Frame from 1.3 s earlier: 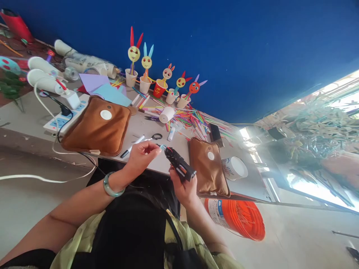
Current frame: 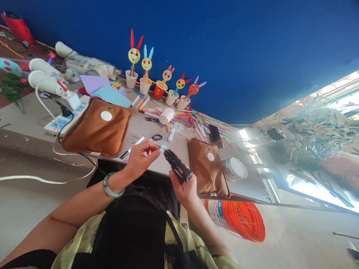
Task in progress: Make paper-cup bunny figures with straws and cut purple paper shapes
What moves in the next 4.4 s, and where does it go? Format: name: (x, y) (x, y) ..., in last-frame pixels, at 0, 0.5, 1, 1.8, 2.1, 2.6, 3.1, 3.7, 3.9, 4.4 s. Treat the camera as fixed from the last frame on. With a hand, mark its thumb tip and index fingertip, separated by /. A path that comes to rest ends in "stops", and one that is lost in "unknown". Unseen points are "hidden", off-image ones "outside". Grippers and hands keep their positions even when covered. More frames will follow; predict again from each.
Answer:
black hot glue gun: (178, 166) (178, 150) (177, 153) stops
paper-cup bunny with blue face and red ears: (167, 116) (167, 116) (167, 116) (167, 116) (167, 116) (171, 114) (175, 112) (169, 113) (169, 114) (172, 113)
small light-blue paper cutout: (163, 148) (163, 137) (175, 146) (177, 150) (182, 137) (193, 120) (185, 121) (172, 127) (169, 126) (173, 124)
left hand: (161, 150)/(159, 152) (165, 140)/(161, 142) (175, 148)/(170, 152) (175, 153)/(174, 160) (176, 160)/(174, 161) (171, 115)/(163, 107) (170, 122)/(164, 105) (168, 129)/(162, 118) (167, 130)/(162, 118) (168, 126)/(165, 118)
right hand: (171, 170)/(171, 172) (178, 159)/(182, 150) (184, 150)/(184, 146) (180, 147)/(181, 149) (182, 137)/(185, 140) (189, 120)/(193, 122) (186, 121)/(190, 122) (173, 126)/(175, 126) (171, 126)/(172, 126) (175, 123)/(176, 124)

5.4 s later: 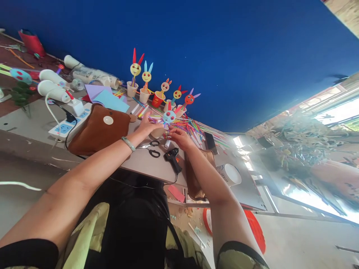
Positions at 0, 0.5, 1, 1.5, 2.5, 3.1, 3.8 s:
paper-cup bunny with blue face and red ears: (165, 123) (159, 118) (160, 116) (163, 117) (159, 118) stops
small light-blue paper cutout: (167, 133) (166, 133) (167, 131) (170, 127) (166, 124) stops
left hand: (163, 125)/(154, 111) (157, 125)/(156, 115) (162, 125)/(165, 125) (163, 128)/(166, 128) stops
right hand: (169, 133)/(171, 134) (168, 133)/(169, 133) (169, 134)/(170, 134) (170, 128)/(173, 129) (169, 128)/(168, 129) (168, 128)/(168, 130) (163, 130)/(166, 123)

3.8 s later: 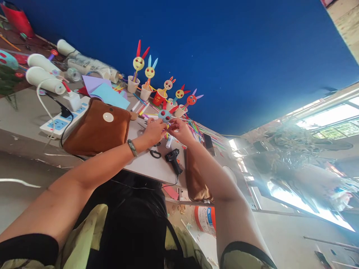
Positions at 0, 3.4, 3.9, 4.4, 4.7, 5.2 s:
paper-cup bunny with blue face and red ears: (163, 120) (161, 121) (161, 120) (160, 119) (161, 121) (154, 104)
white marker with black cap: hidden hidden (150, 187) (196, 178) (192, 148) (190, 142)
left hand: (164, 130)/(166, 130) (155, 133)/(158, 109) (155, 133)/(157, 108) (156, 133)/(158, 109) (156, 134)/(158, 111) (153, 119)/(150, 97)

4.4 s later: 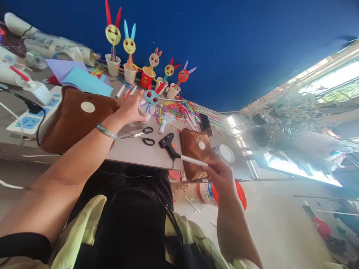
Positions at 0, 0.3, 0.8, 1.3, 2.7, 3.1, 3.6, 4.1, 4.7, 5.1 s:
paper-cup bunny with blue face and red ears: (148, 103) (150, 104) (138, 84) (142, 89) (147, 105) stops
small light-blue paper cutout: hidden hidden hidden hidden hidden hidden (158, 146) (159, 148) (158, 155) (157, 150)
white marker with black cap: (192, 160) (187, 130) (186, 124) hidden hidden hidden hidden hidden hidden hidden
left hand: (147, 120)/(145, 91) (147, 120)/(146, 94) (141, 104)/(132, 77) (143, 108)/(135, 82) (147, 105)/(132, 71) (165, 115)/(161, 115) (158, 140)/(156, 148) (159, 150)/(157, 149) (158, 155)/(156, 159) (156, 153)/(155, 152)
right hand: (201, 166)/(202, 164) (195, 136)/(198, 135) (193, 120)/(195, 119) (163, 111)/(162, 113) (174, 115)/(177, 117) (172, 128)/(175, 130) (164, 147)/(159, 150) (160, 147)/(162, 149) (158, 155)/(158, 152) (156, 149)/(160, 150)

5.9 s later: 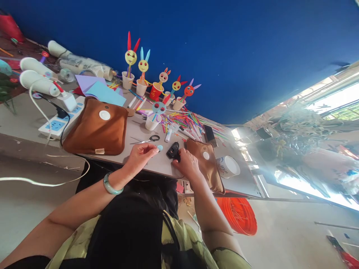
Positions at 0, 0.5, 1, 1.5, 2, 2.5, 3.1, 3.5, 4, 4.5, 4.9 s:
black hot glue gun: (174, 152) (186, 157) (177, 160) stops
right hand: (176, 160)/(178, 154) (180, 162)/(181, 170) (173, 166)/(172, 171) (173, 167)/(173, 171) (173, 167)/(173, 173) (175, 167)/(174, 172) (175, 167)/(175, 174) stops

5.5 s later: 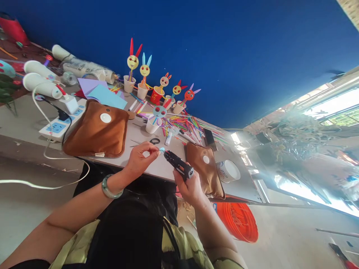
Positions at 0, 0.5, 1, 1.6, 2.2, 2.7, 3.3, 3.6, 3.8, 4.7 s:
black hot glue gun: (178, 164) (183, 163) (175, 153) stops
small light-blue paper cutout: (162, 149) (159, 147) (155, 142) (162, 158) (167, 141) hidden hidden hidden hidden hidden
left hand: (159, 152)/(159, 154) (157, 148)/(156, 150) (156, 144)/(153, 148) (160, 160)/(156, 163) (152, 138)/(150, 143) (141, 119)/(137, 116) (145, 119)/(141, 115) stops
right hand: (175, 170)/(177, 177) (177, 168)/(179, 169) (177, 160)/(179, 149) (165, 157)/(165, 157) (168, 140)/(168, 142) (146, 107)/(145, 108) (140, 110)/(140, 109) (141, 112)/(140, 111) stops

